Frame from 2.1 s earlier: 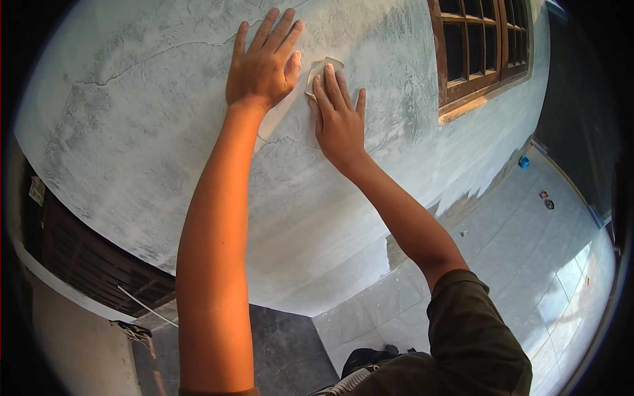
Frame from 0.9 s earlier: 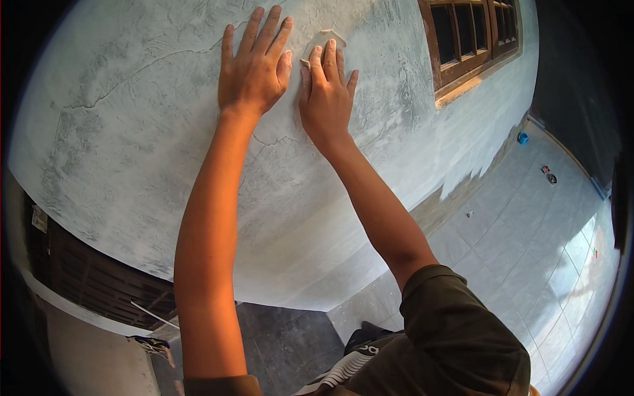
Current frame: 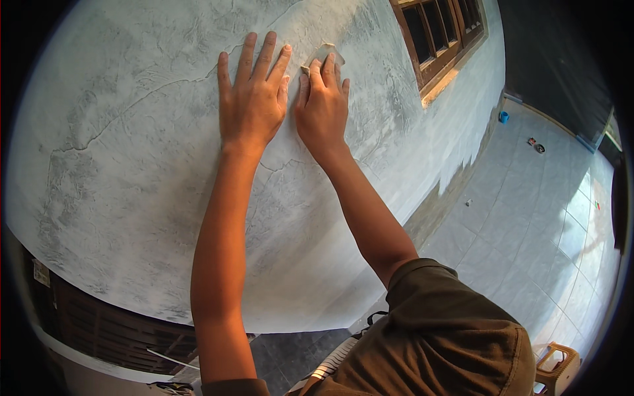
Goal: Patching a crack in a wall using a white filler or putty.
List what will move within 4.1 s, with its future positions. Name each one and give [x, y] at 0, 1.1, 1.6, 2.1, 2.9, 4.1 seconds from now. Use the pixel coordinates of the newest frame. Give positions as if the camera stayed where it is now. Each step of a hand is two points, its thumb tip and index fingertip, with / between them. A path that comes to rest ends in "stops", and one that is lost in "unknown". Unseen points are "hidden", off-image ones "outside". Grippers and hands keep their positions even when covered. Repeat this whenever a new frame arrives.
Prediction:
small folded piece of sandpaper: [323, 61] [316, 72] [299, 101] [326, 58] [316, 66] [321, 66]
right hand: [300, 84]/[312, 67] [301, 95]/[310, 75] [285, 127]/[291, 105] [309, 81]/[318, 62] [304, 88]/[309, 69] [307, 90]/[312, 70]

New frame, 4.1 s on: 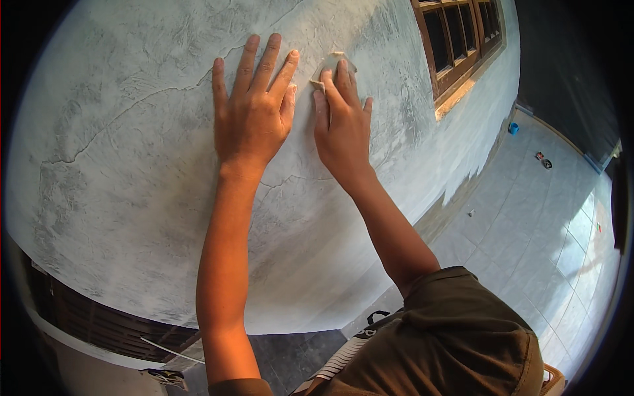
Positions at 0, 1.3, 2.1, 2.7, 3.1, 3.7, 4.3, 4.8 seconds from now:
small folded piece of sandpaper: [334, 71] [306, 32] [327, 89] [300, 46] [315, 87] [298, 46] [296, 24] [334, 92]
right hand: [317, 97]/[324, 75] [298, 62]/[288, 36] [332, 116]/[318, 100] [313, 81]/[294, 64] [321, 103]/[301, 88] [319, 88]/[297, 72] [310, 67]/[289, 47] [336, 106]/[315, 91]

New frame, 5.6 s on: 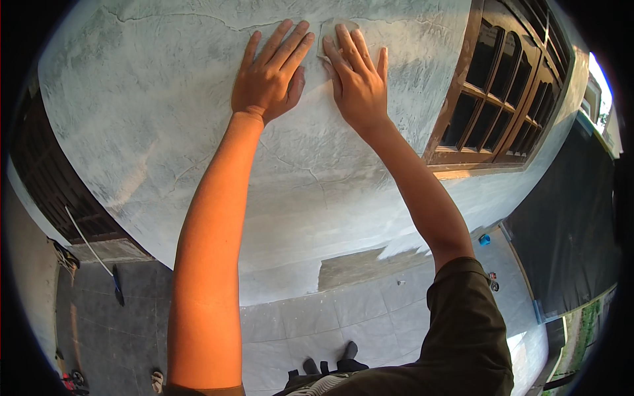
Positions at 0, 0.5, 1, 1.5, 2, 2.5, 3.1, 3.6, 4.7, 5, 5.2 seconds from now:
small folded piece of sandpaper: [340, 42] [332, 99] [350, 23] [331, 90] [346, 28] [327, 103] [333, 74] [341, 51] [338, 31] [343, 42] [330, 97]
right hand: [334, 78]/[325, 55] [329, 111]/[320, 91] [339, 63]/[330, 40] [327, 101]/[319, 80] [336, 65]/[333, 41] [325, 112]/[321, 89] [329, 99]/[324, 76] [331, 87]/[329, 64] [327, 67]/[325, 45] [325, 75]/[325, 55] [320, 105]/[318, 83]

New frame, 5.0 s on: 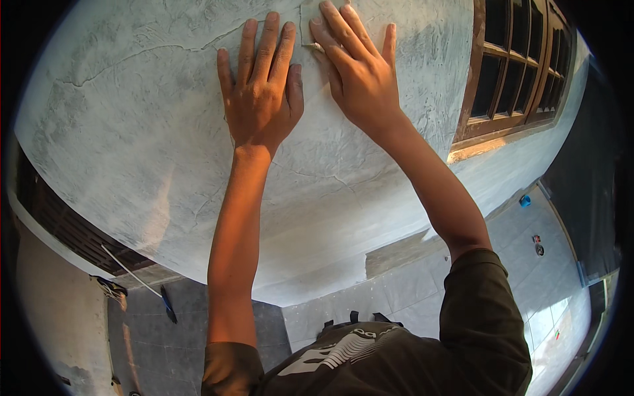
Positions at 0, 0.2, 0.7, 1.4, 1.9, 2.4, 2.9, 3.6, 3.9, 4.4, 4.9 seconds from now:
small folded piece of sandpaper: [329, 25] [332, 92] [332, 22] [309, 25] [328, 84] [298, 27] [288, 38] [275, 47] [265, 32] [301, 79] [256, 24]
left hand: [290, 67]/[290, 29] [287, 69]/[287, 32] [289, 69]/[290, 32] [277, 70]/[278, 35] [272, 69]/[273, 35] [274, 70]/[274, 36] [300, 78]/[291, 32] [310, 65]/[299, 39] [301, 54]/[289, 24] [321, 86]/[310, 63] [294, 50]/[280, 24]
right hand: [320, 68]/[312, 45] [324, 104]/[314, 80] [328, 63]/[317, 36] [315, 72]/[301, 49] [325, 100]/[310, 79] [310, 69]/[291, 47] [314, 69]/[290, 51] [334, 39]/[316, 9] [333, 40]/[316, 13] stops

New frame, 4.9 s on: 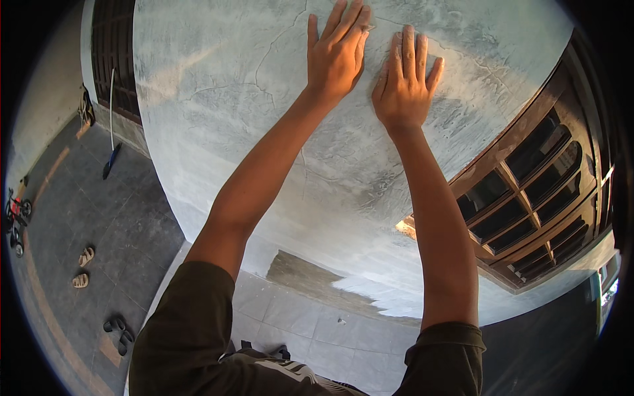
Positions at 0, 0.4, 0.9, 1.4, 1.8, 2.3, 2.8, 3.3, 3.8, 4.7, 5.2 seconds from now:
small folded piece of sandpaper: [355, 12] [348, 23] [344, 59] [351, 29] [342, 65] [354, 13] [338, 60] [351, 23] [342, 57] [347, 21] [332, 27]
left hand: [362, 48]/[369, 24] [360, 54]/[366, 30] [351, 81]/[358, 58] [358, 67]/[365, 42] [353, 83]/[358, 59] [361, 50]/[368, 24] [349, 79]/[353, 54] [357, 56]/[367, 31] [350, 76]/[358, 50] [357, 52]/[359, 25] [351, 57]/[349, 29]

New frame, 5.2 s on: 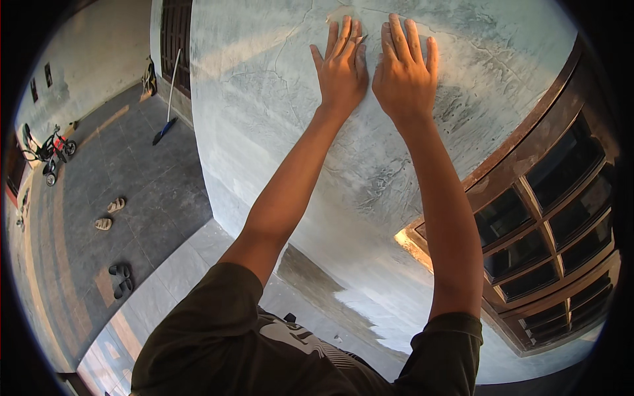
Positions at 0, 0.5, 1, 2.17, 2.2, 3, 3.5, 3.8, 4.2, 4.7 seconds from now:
small folded piece of sandpaper: [345, 26] [350, 53] [349, 24] [354, 49] [352, 54] [360, 11] [349, 58] [351, 46] [351, 56] [355, 10]
left hand: [363, 54]/[361, 28] [362, 70]/[362, 44] [362, 49]/[364, 25] [364, 72]/[367, 47] [364, 69]/[366, 45] [369, 38]/[370, 15] [362, 69]/[362, 44] [364, 65]/[364, 39] [363, 67]/[363, 42] [365, 40]/[367, 15]
right hand: [389, 51]/[391, 26] [401, 59]/[395, 33] [394, 51]/[386, 25] [391, 47]/[383, 24] [391, 47]/[383, 23] [391, 44]/[389, 20] [393, 47]/[388, 23] stops

